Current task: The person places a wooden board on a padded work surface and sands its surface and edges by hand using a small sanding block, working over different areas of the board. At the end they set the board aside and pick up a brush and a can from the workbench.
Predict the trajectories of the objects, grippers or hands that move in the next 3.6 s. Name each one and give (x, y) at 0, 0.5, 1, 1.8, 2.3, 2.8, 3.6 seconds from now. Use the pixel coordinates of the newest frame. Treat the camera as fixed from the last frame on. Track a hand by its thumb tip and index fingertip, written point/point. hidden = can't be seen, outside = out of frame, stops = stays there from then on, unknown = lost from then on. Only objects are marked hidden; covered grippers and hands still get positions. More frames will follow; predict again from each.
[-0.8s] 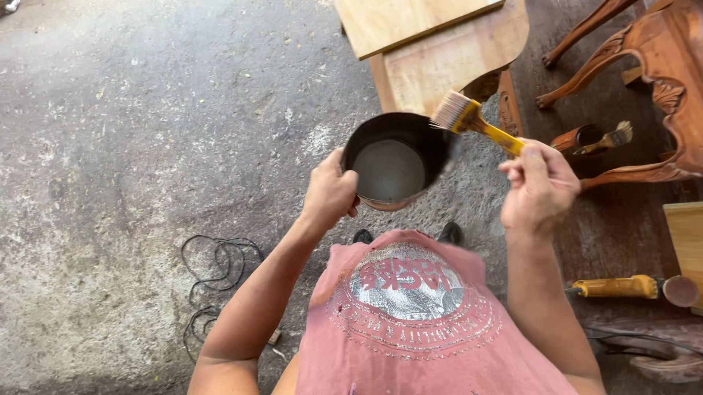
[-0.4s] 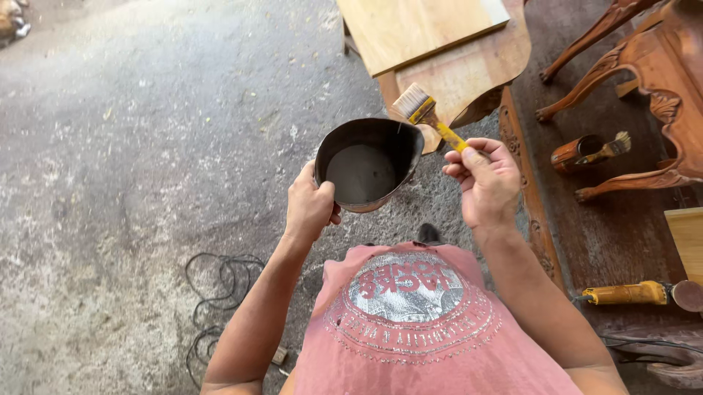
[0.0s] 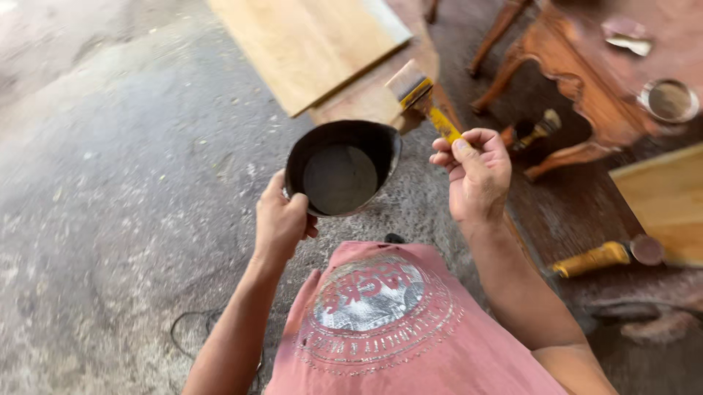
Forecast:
green and yellow paint can: (342, 168) (553, 35) outside outside outside outside outside
yellow-handled paintbrush: (428, 106) (702, 116) outside outside outside outside outside
left hand: (299, 197)/(302, 166) (477, 58)/(487, 44) outside outside outside outside outside
right hand: (461, 144)/(467, 136) (688, 176)/(697, 173) outside outside outside outside outside

